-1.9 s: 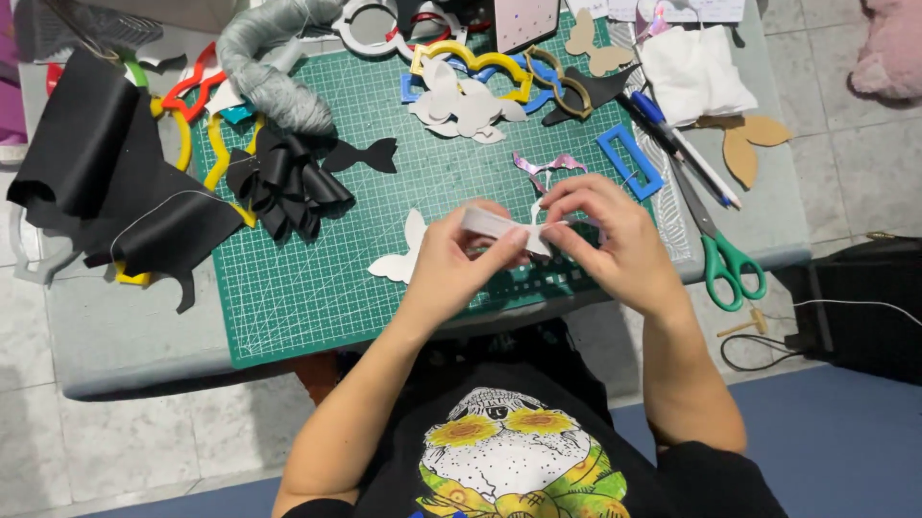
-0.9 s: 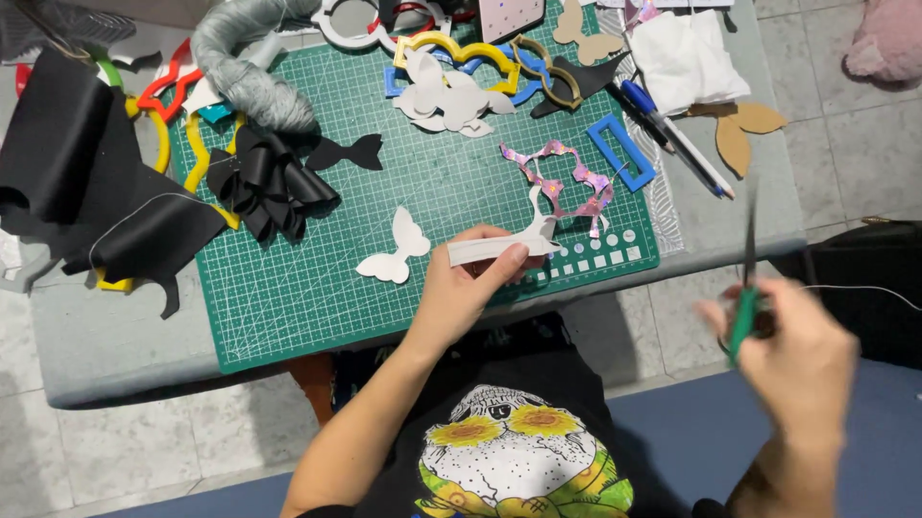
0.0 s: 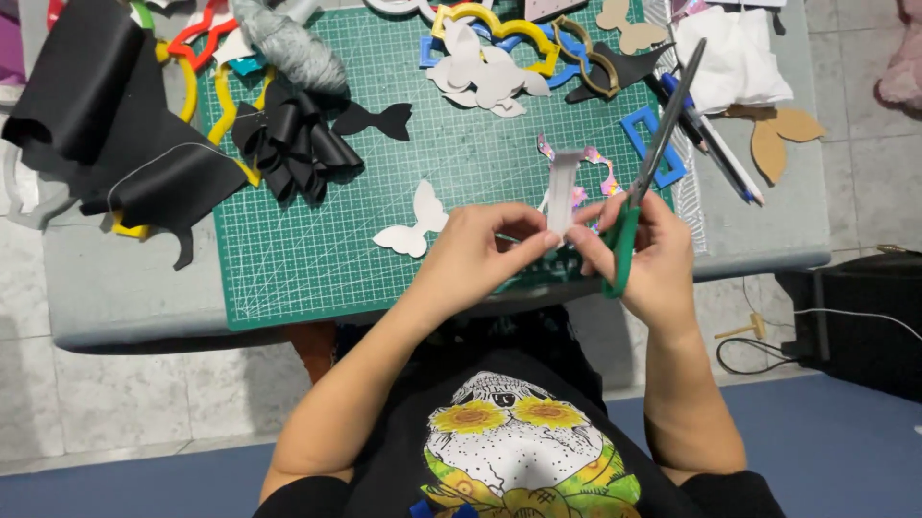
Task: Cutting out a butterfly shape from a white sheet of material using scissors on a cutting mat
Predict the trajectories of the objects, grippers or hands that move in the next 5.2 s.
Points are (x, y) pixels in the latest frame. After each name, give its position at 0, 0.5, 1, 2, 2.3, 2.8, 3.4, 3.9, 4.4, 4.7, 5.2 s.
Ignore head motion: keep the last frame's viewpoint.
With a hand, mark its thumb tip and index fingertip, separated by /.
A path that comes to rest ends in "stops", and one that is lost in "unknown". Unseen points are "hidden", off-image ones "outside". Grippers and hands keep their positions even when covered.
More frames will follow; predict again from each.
green-handled scissors: (634, 201) (570, 321) (565, 294) stops
right hand: (571, 230)/(603, 228) (551, 374)/(556, 368) (538, 350)/(542, 337) (536, 349)/(545, 341) (536, 353)/(545, 342) (537, 352)/(545, 341) (536, 341)/(547, 340) (531, 343)/(544, 337) (531, 341)/(545, 337) (531, 340)/(547, 342) (529, 346)/(545, 347)

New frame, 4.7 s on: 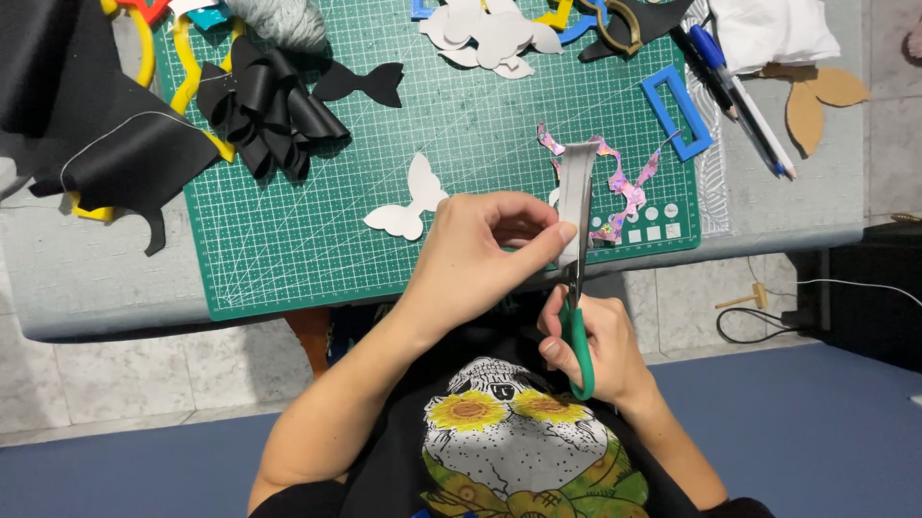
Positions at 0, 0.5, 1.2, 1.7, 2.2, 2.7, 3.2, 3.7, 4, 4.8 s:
white strip of material: (573, 200) (571, 199) (576, 207) (571, 212) (574, 219) (573, 222) (573, 228) (572, 233) (572, 236) (577, 242)
left hand: (566, 231)/(562, 234) (561, 218)/(557, 219) (566, 227)/(563, 227) (566, 208)/(562, 206) (570, 222)/(564, 220) (569, 222)/(564, 220) (572, 212)/(569, 210) (572, 215)/(567, 213) (577, 211)/(573, 207) (585, 211)/(580, 209)

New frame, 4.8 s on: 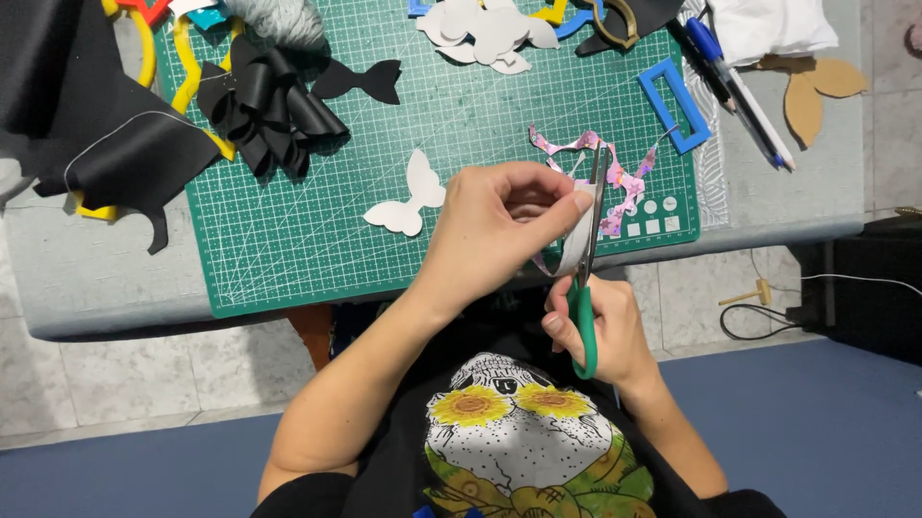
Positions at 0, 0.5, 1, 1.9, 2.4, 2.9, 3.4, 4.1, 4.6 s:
green-handled scissors: (583, 278) (646, 211) (772, 180) (782, 79) outside (659, 147) (634, 145) outside (716, 163)
white strip of material: (576, 233) (531, 186) (547, 193) (506, 339) (485, 336) (513, 342) (488, 348) (468, 356) (604, 252)
pink patterned scrap with cut-outs: (619, 176) (615, 156) (620, 157) (673, 113) outside stops
small pink offcut: hidden hidden hidden (643, 175) (643, 175) (637, 153) (617, 158) hidden hidden
left hand: (584, 201)/(579, 200) (534, 151)/(532, 163) (543, 184)/(561, 185) (519, 340)/(532, 339) (519, 336)/(539, 340) (535, 340)/(548, 329) (506, 347)/(519, 334) (490, 353)/(504, 352) (595, 243)/(616, 210)
right hand: (538, 316)/(554, 323) (599, 237)/(607, 251) (668, 193)/(722, 206) (732, 104)/(760, 78) outside (620, 189)/(655, 167) (605, 176)/(644, 159) outside (655, 199)/(680, 177)

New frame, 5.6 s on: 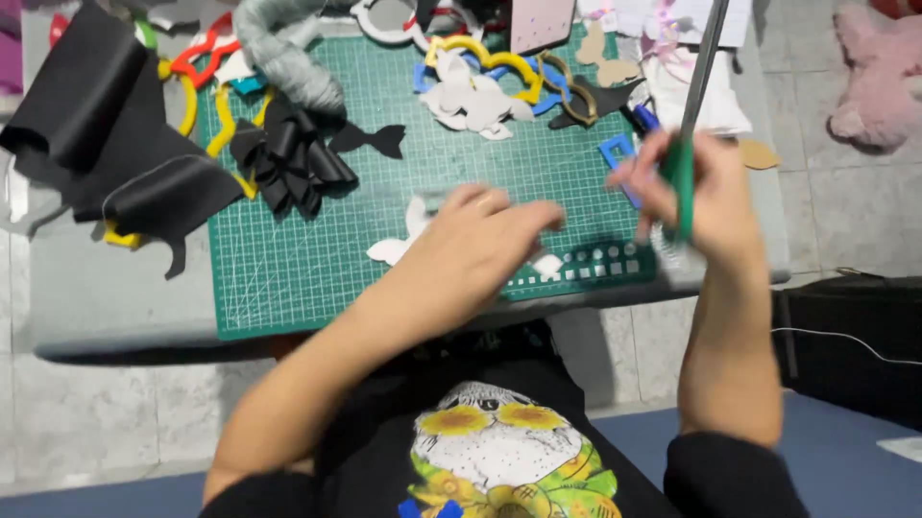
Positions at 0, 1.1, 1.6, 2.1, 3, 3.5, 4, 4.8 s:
green-handled scissors: (686, 141) (581, 317) (546, 345) stops
white strip of material: (545, 265) (528, 233) (532, 247) (531, 249) (531, 252) stops
left hand: (536, 249)/(559, 235) (529, 277)/(526, 278) (534, 287)/(532, 293) (532, 291)/(531, 295) (532, 293)/(531, 298) (533, 294)/(531, 299) (533, 294)/(531, 299) (532, 279)/(529, 287)
right hand: (626, 176)/(646, 166) (549, 360)/(551, 348) (530, 390)/(532, 387) (528, 384)/(530, 388) stops

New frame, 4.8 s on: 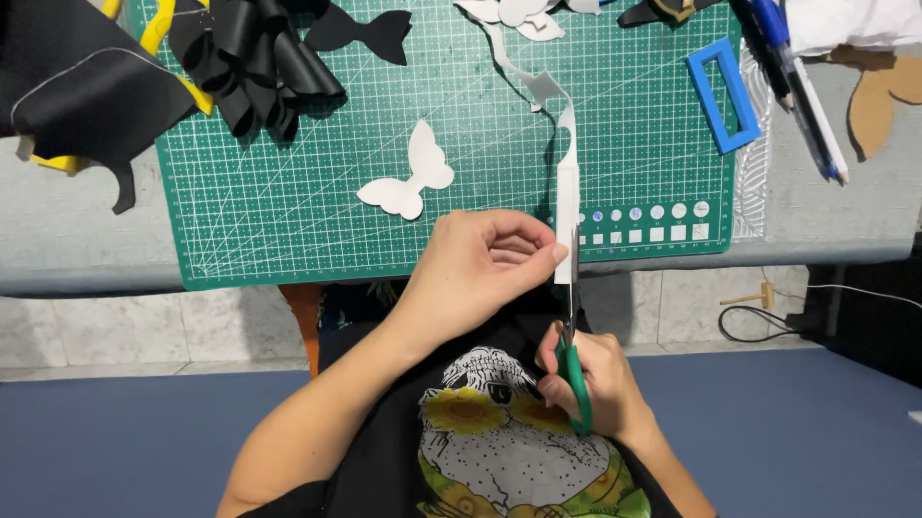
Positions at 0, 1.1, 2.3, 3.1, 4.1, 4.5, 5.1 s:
white strip of material: (568, 222) (565, 232) (570, 246) (569, 266) (566, 279) (566, 282) (572, 230)
left hand: (564, 252)/(559, 260) (566, 249)/(559, 255) (569, 256)/(564, 262) (570, 252)/(566, 258) (571, 249)/(567, 255) (570, 251)/(566, 256) (569, 236)/(563, 242)

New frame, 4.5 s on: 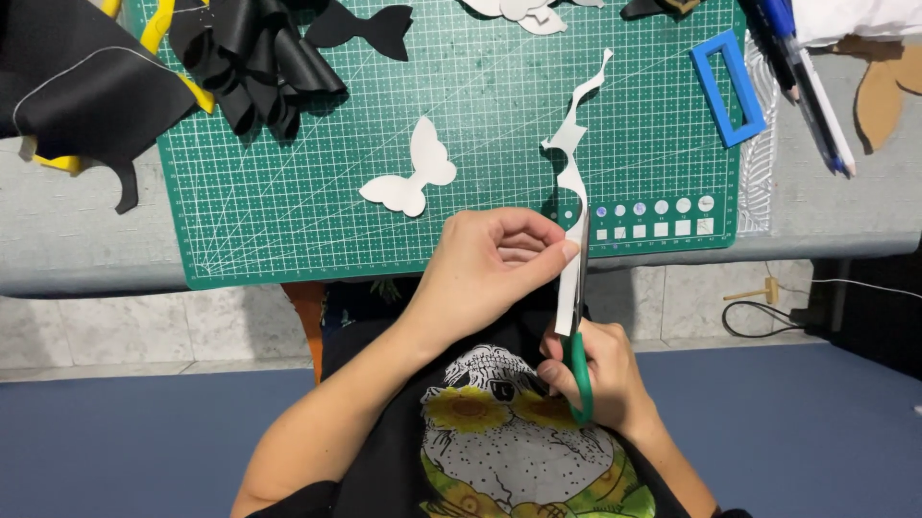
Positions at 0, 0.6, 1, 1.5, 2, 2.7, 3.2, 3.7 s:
green-handled scissors: (578, 325) (582, 314) (597, 309) (600, 305) (603, 286) (684, 145) (741, 152) (791, 159)
white strip of material: (569, 279) (575, 226) (547, 236) (546, 241) (535, 232) (407, 345) (386, 355) (402, 309)
jagged white offcut: hidden hidden hidden hidden (633, 144) (589, 214) hidden hidden
left hand: (573, 247)/(569, 253) (572, 232)/(566, 238) (568, 233)/(564, 235) (564, 238)/(567, 239) (550, 229)/(551, 231) (414, 346)/(415, 348) (395, 350)/(401, 349) (408, 313)/(415, 307)
right hand: (539, 359)/(561, 368) (548, 358)/(560, 358) (573, 373)/(584, 357) (571, 368)/(586, 355) (571, 337)/(595, 345) (644, 154)/(646, 135) outside (801, 223)/(811, 146)

